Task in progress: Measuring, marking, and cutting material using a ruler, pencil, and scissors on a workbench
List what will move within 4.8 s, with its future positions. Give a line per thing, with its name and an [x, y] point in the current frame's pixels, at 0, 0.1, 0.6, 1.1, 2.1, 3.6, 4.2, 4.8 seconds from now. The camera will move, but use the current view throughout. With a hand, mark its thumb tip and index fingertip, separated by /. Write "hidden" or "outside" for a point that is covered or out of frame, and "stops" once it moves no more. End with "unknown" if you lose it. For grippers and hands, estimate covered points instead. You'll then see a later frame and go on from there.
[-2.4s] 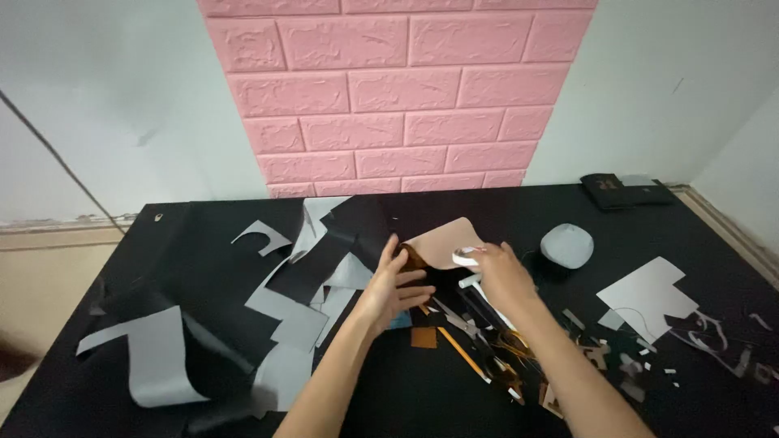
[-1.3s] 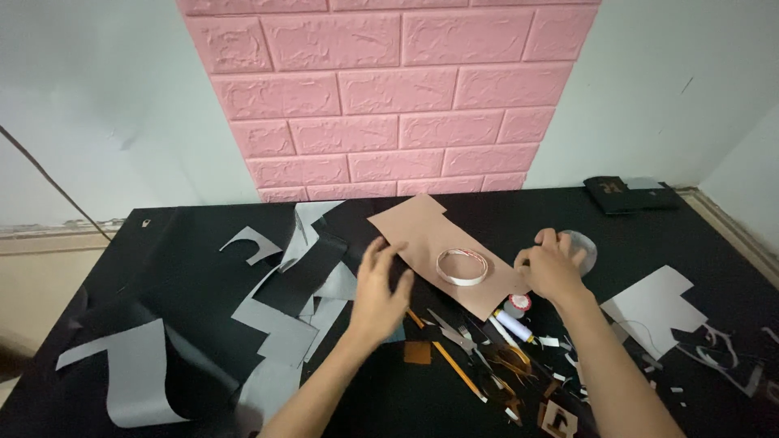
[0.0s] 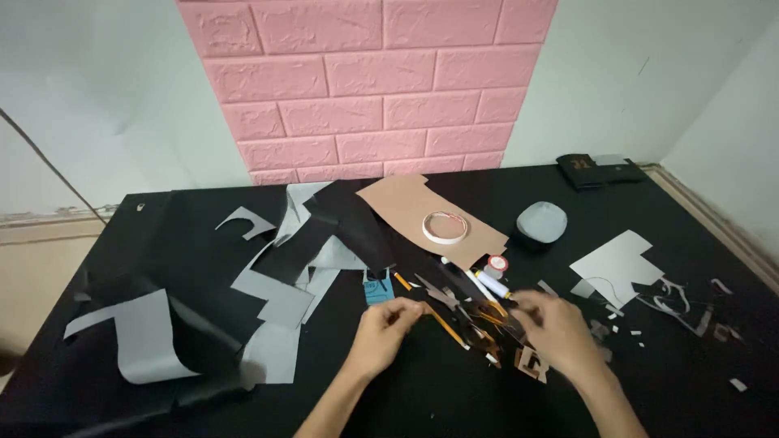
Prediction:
clear purple ruler: [487, 304] [494, 309] [528, 333] [527, 334] [496, 313] [332, 357] [327, 279] [329, 276]
small blue card with white back: [379, 290] [379, 290] [379, 290] [379, 290] [379, 290] [379, 290] [379, 290] [392, 320]
left hand: [421, 305]/[430, 311] [433, 322]/[438, 324] [434, 346]/[435, 333] [442, 360]/[445, 353] [452, 361]/[460, 344] [335, 338]/[315, 315] [381, 313]/[360, 289] [396, 324]/[388, 323]
right hand: [515, 316]/[508, 298] [533, 343]/[526, 330] [580, 399]/[583, 363] [571, 404]/[590, 384] [591, 345]/[579, 346] [421, 344]/[419, 336] [411, 327]/[409, 315] [411, 322]/[406, 314]

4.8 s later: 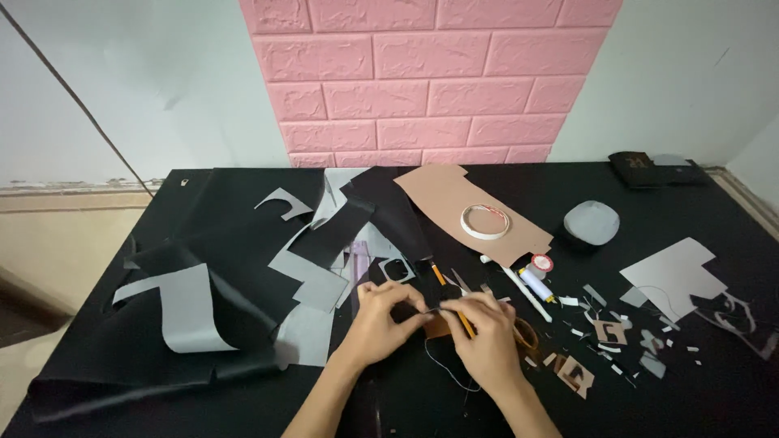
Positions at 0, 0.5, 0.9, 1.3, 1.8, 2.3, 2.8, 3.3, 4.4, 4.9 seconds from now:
tan cardboard sheet: [470, 213] [470, 213] [457, 214] [452, 221] [452, 221] [449, 220] [482, 201] [464, 198] [481, 185] [481, 185]
small blue card with white back: [432, 311] [531, 204] [531, 162] stops
small white mallet: [521, 287] [521, 287] [521, 287] [521, 287] [521, 287] [521, 287] [521, 287] [521, 287] [521, 283] [487, 228]
left hand: [430, 316]/[422, 314] [391, 279]/[391, 269] [391, 277]/[388, 264] [386, 272]/[387, 264] [389, 277]/[389, 266] [384, 279]/[382, 264] [384, 276]/[387, 263] [390, 277]/[391, 266] stops
right hand: [445, 315]/[441, 307] [533, 222]/[540, 196] [493, 233]/[495, 233] [505, 215]/[504, 205] [602, 272]/[600, 290] [503, 240]/[506, 219] [495, 225]/[507, 256] [490, 233]/[496, 225] [504, 249]/[519, 258] [470, 212]/[493, 205]

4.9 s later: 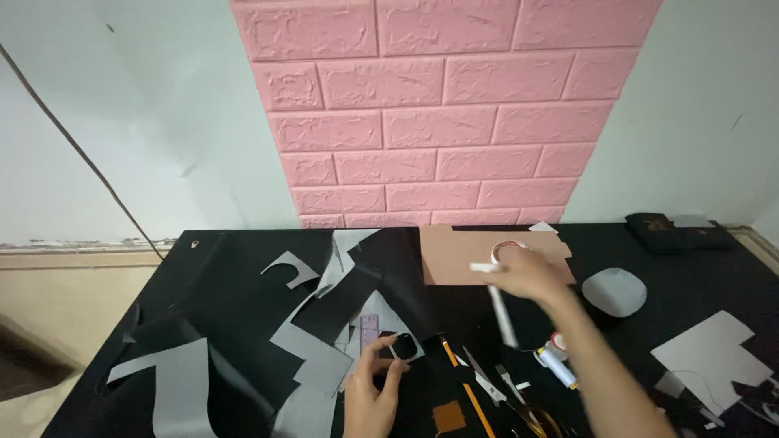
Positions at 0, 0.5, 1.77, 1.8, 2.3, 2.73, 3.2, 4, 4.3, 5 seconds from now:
small white mallet: [499, 304] [450, 301] stops
white thread roll with yellow core: [556, 367] [556, 367] [558, 365] [560, 365] [541, 325] [557, 322] [510, 287] [473, 300] stops
amber-handled scissors: [505, 404] [505, 404] [505, 404] [505, 404] [505, 404] [505, 404] [505, 404] [508, 411] [552, 367] [501, 302]
right hand: [481, 278]/[505, 272] [488, 305]/[500, 294] [561, 371]/[547, 338] [562, 370]/[547, 332] [546, 338]/[516, 311] [559, 330]/[554, 302] [508, 282]/[521, 290] [504, 414]/[534, 411] [541, 359]/[548, 362] [500, 281]/[494, 275]

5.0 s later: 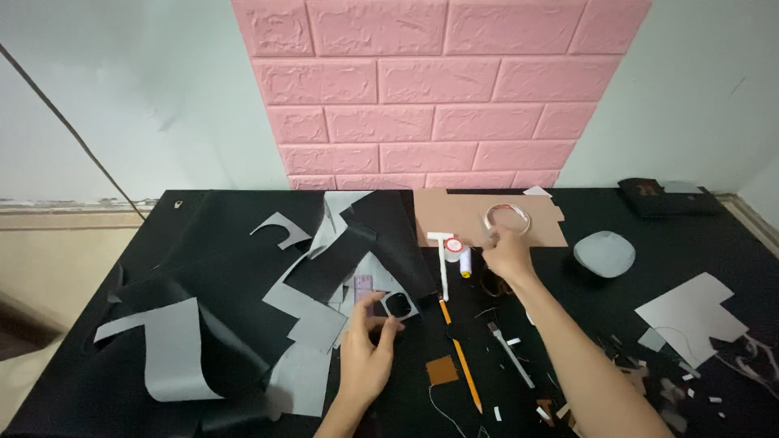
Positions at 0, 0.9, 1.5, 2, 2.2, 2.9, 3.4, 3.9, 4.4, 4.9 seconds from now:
metal pronged chisel: [511, 355] [528, 359] [526, 265] [514, 267] stops
needle with white thread: [446, 415] [446, 415] [446, 415] [446, 415] [446, 415] [446, 415] [464, 436] [523, 387] [501, 396] [490, 412]
left hand: [393, 317]/[385, 296] [390, 327]/[390, 298] [392, 321]/[389, 299] [393, 325]/[390, 299] [392, 322]/[391, 300] [442, 359]/[448, 353] [428, 351]/[429, 353] [494, 422]/[495, 372] [433, 358]/[441, 367] [443, 366]/[453, 372]
right hand: [492, 245]/[487, 239] [530, 382]/[547, 381] [516, 276]/[524, 266] [474, 295]/[473, 296] [449, 343]/[452, 324] [503, 401]/[485, 388] [492, 437]/outside [529, 393]/[521, 392] [514, 402]/[508, 397] [506, 417]/[505, 418]

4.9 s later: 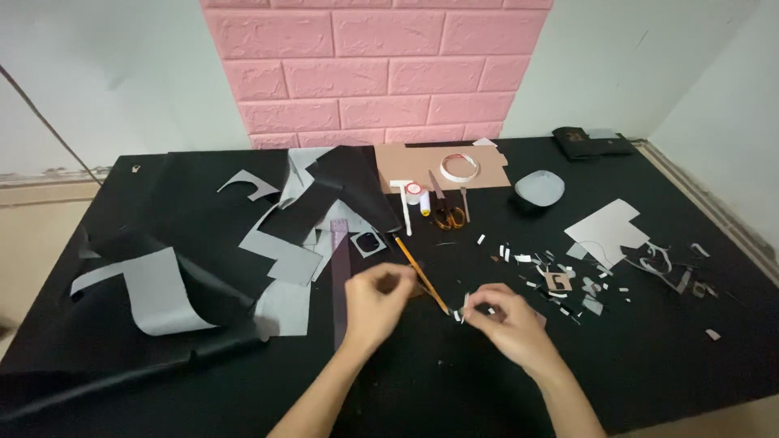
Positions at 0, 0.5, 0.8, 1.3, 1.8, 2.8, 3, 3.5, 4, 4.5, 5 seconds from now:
amber-handled scissors: [444, 204] [444, 204] [444, 204] [444, 204] [444, 204] [444, 204] [442, 205] [451, 227] [471, 275] [456, 311] [473, 312]
needle with white thread: [448, 307] [460, 302] [456, 305] [452, 278] [393, 311] [405, 325] [393, 316] [392, 311] [394, 307] stops
left hand: [408, 277]/[416, 281] [455, 303]/[459, 300] [444, 300]/[446, 303] [403, 267]/[408, 275] [390, 254]/[394, 268] [380, 256]/[384, 259] [389, 263]/[394, 270] [383, 262]/[387, 267] [386, 263]/[392, 265] [392, 271]/[397, 269] [391, 267]/[397, 275]
right hand: [462, 314]/[461, 316] [468, 299]/[470, 301] [469, 298]/[472, 299] [502, 298]/[501, 297] [397, 327]/[392, 312] [438, 276]/[435, 270] [451, 217]/[453, 212] [450, 246]/[467, 235] [490, 307]/[477, 278] [478, 330]/[455, 303] [492, 329]/[471, 303]

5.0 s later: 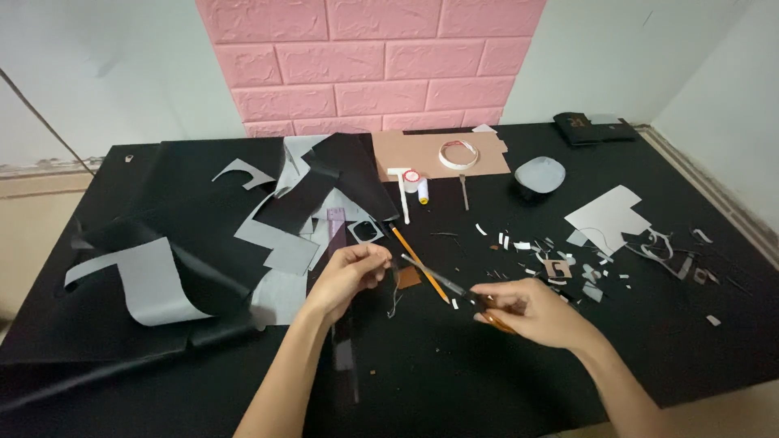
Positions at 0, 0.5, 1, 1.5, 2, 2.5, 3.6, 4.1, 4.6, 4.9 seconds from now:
amber-handled scissors: [469, 297] [484, 281] stops
needle with white thread: [394, 296] [389, 295] [388, 298] [373, 276] [373, 248] [398, 255] hidden hidden hidden hidden
grey and black bowl-shaped leather piece: [539, 178] [539, 178] [539, 178] [539, 178] [539, 178] [539, 178] [539, 178] [535, 172] [523, 166] [499, 167]
left hand: [386, 254]/[392, 261] [386, 247]/[391, 255] [384, 246]/[388, 254] [369, 237]/[373, 244] [326, 223]/[332, 232] [395, 258]/[393, 252] [309, 220]/[314, 221] [314, 226]/[319, 234] [317, 225]/[322, 235] [333, 224]/[336, 229]
right hand: [487, 314]/[466, 288] [495, 306]/[495, 273] [406, 307]/[405, 284] [369, 310]/[377, 278] [403, 261]/[401, 256] [407, 257]/[407, 251] [430, 247]/[433, 244] [535, 180]/[529, 172] [516, 188]/[514, 181] [479, 206]/[483, 182]

